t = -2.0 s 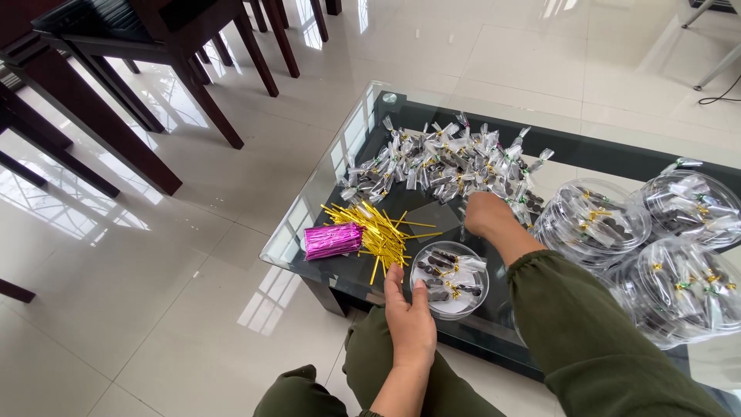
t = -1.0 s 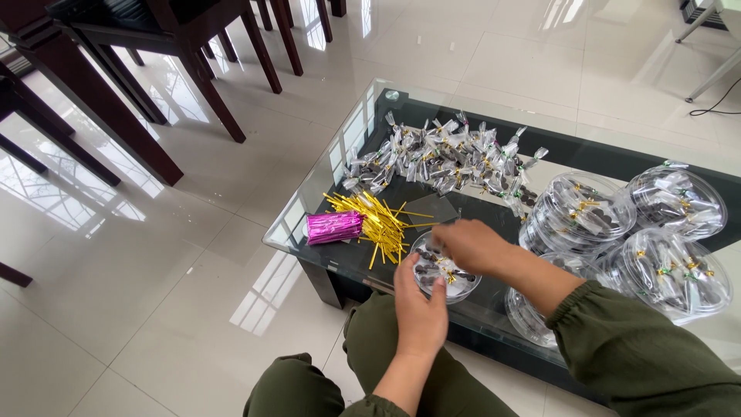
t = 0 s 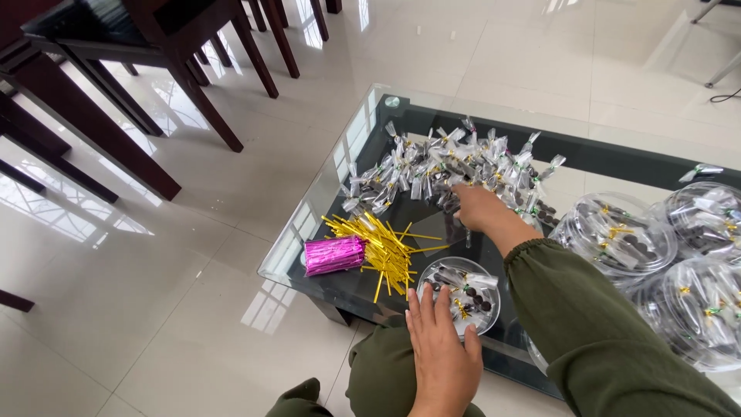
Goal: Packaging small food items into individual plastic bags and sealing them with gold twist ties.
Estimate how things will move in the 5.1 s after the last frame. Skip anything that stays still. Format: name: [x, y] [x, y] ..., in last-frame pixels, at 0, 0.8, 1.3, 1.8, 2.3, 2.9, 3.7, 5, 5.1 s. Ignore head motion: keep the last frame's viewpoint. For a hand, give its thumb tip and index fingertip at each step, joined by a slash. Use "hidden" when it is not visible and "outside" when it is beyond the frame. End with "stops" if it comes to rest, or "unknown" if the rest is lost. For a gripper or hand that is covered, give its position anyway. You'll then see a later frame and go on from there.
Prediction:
small clear packet of dark sweets: [452, 199] [490, 214] [468, 265] hidden hidden hidden hidden hidden hidden
clear sweet packet with gold tie: hidden hidden [435, 220] [435, 220] [431, 212] [449, 272] [468, 275] hidden hidden
left hand: [470, 327]/[448, 290] [470, 328]/[450, 292] [491, 345]/[457, 295] [490, 344]/[459, 295] [476, 332]/[449, 289] [418, 307]/[408, 286] [427, 304]/[417, 289] [432, 297]/[408, 280] [431, 294]/[405, 279]
right hand: [460, 213]/[455, 190] [488, 214]/[485, 209] [476, 268]/[470, 263] [476, 269]/[468, 273] [442, 229]/[443, 211] [471, 251]/[456, 247] [457, 286]/[455, 281] [461, 199]/[455, 191] [448, 197]/[442, 185]

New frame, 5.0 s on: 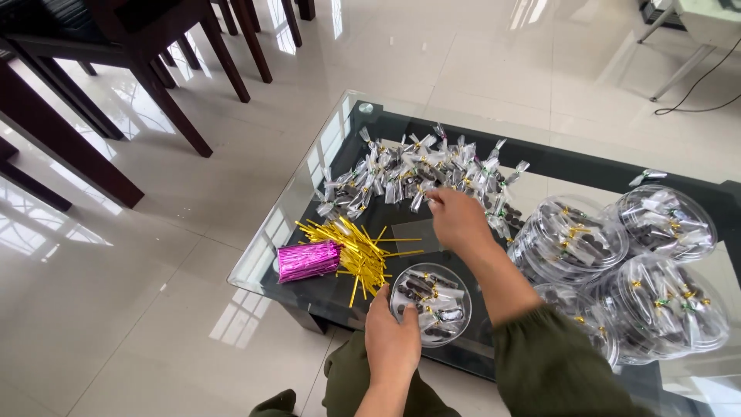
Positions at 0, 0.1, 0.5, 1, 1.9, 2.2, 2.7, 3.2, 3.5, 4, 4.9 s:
clear sweet packet with gold tie: hidden hidden hidden [419, 207] [411, 294] [422, 320] [422, 312] [418, 321] [422, 329] [432, 323] [448, 371]
left hand: [408, 304]/[383, 289] [407, 301]/[380, 287] [399, 302]/[375, 287] [398, 297]/[391, 279] [413, 309]/[411, 296] [430, 323]/[433, 314] [412, 313]/[417, 322] [403, 316]/[410, 327] [411, 320]/[418, 323] [427, 337]/[423, 321] [437, 381]/[440, 386]
right hand: [434, 207]/[428, 199] [422, 205]/[415, 193] [415, 218]/[412, 221] [414, 227]/[422, 219] [435, 316]/[423, 300] [437, 324]/[419, 306] [427, 333]/[426, 327] [424, 338]/[424, 332] [429, 341]/[428, 340] [445, 337]/[443, 336] [461, 379]/[458, 387]

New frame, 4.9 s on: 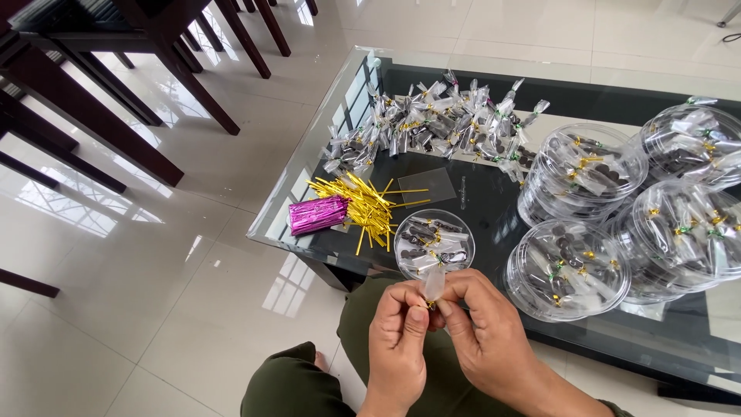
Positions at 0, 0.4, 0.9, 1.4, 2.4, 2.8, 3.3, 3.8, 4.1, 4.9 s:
clear sweet packet with gold tie: [432, 295] [433, 311] [453, 351] [448, 310] [439, 333] [441, 332] [432, 344] [442, 356] [449, 369] [464, 361]
left hand: [422, 305]/[426, 310] [445, 350]/[424, 328] [465, 384]/[444, 366] [459, 345]/[444, 322] [446, 377]/[435, 342] [442, 374]/[432, 337] [436, 374]/[437, 343] [442, 367]/[445, 368] [442, 371]/[448, 373] [464, 388]/[459, 374]
right hand: [443, 301]/[441, 309] [460, 311]/[449, 305] [461, 378]/[451, 351] [468, 328]/[458, 313] [461, 350]/[458, 331] [458, 342]/[462, 322] [446, 369]/[436, 347] [459, 381]/[468, 362] [472, 385]/[483, 364] [476, 367]/[476, 363]

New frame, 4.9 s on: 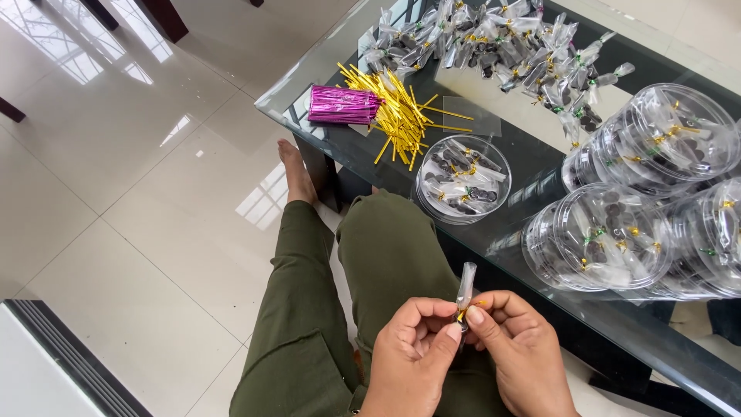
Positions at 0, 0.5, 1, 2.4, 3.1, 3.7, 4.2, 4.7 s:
clear sweet packet with gold tie: [463, 303] [468, 305] [463, 313] [466, 335] [468, 323] [487, 247] [459, 191] hidden
left hand: [458, 328]/[457, 314] [464, 330]/[466, 310] [461, 319]/[462, 312] [465, 324]/[464, 329] [468, 323]/[466, 313] [480, 259]/[476, 244] [476, 264]/[451, 197] [481, 259]/[463, 184]
right hand: [470, 312]/[471, 309] [468, 325]/[470, 309] [471, 319]/[470, 316] [489, 329]/[483, 342] [482, 329]/[477, 325] [495, 268]/[493, 247] [472, 193]/[465, 180] [488, 153]/[484, 136]

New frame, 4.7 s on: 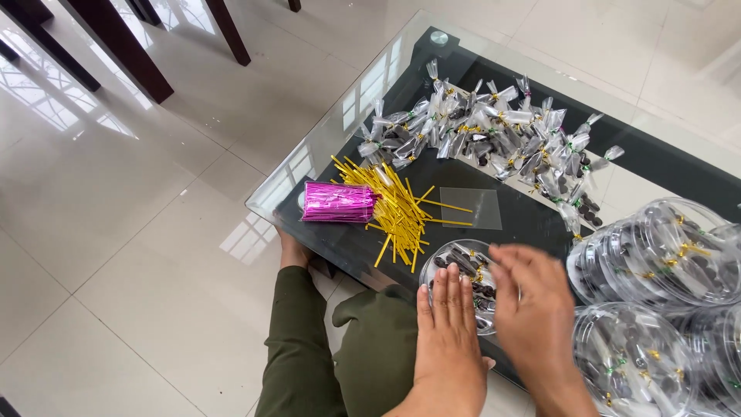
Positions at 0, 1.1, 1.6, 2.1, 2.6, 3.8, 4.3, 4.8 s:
clear sweet packet with green tie: hidden [436, 116] [463, 387] [495, 404] [457, 264] hidden hidden hidden
left hand: [491, 360]/[468, 282] [357, 174]/[358, 148] outside/[449, 402] outside/[494, 393] [505, 396]/[447, 314] [495, 358]/[461, 272] unknown
right hand: [496, 266]/[491, 247] [434, 106]/[437, 103] [474, 365]/[473, 371] [515, 405]/[508, 416] [474, 274]/[463, 264] [452, 162]/[445, 153] [403, 133]/[397, 118] [453, 140]/[456, 128]

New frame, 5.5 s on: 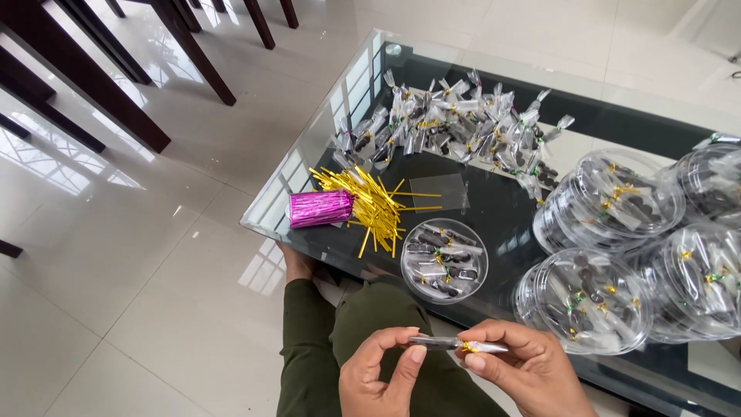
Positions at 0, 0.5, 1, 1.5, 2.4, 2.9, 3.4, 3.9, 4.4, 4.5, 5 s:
clear sweet packet with gold tie: [456, 344] [453, 360] [476, 249] [452, 248] hidden hidden hidden hidden hidden hidden hidden
small clear packet of dark sweets: hidden hidden hidden hidden hidden hidden [440, 152] [434, 149] [448, 254] [440, 293] [456, 316]
left hand: [417, 344]/[416, 336] [426, 357]/[416, 343] [448, 304]/[407, 254] [475, 315]/[434, 243] [481, 311]/[448, 239] [482, 309]/[452, 240] [486, 312]/[464, 245] [477, 300]/[453, 237] [407, 287]/[404, 256] [418, 309]/[415, 274] [438, 320]/[429, 305]
right hand: [468, 361]/[461, 338] [463, 375]/[473, 383] [478, 261]/[476, 245] [459, 243]/[451, 238] [472, 142]/[469, 136] [454, 141]/[453, 129] [468, 133]/[455, 127] [440, 154]/[436, 156] [451, 250]/[436, 245] [457, 291]/[441, 277] [476, 325]/[470, 309]

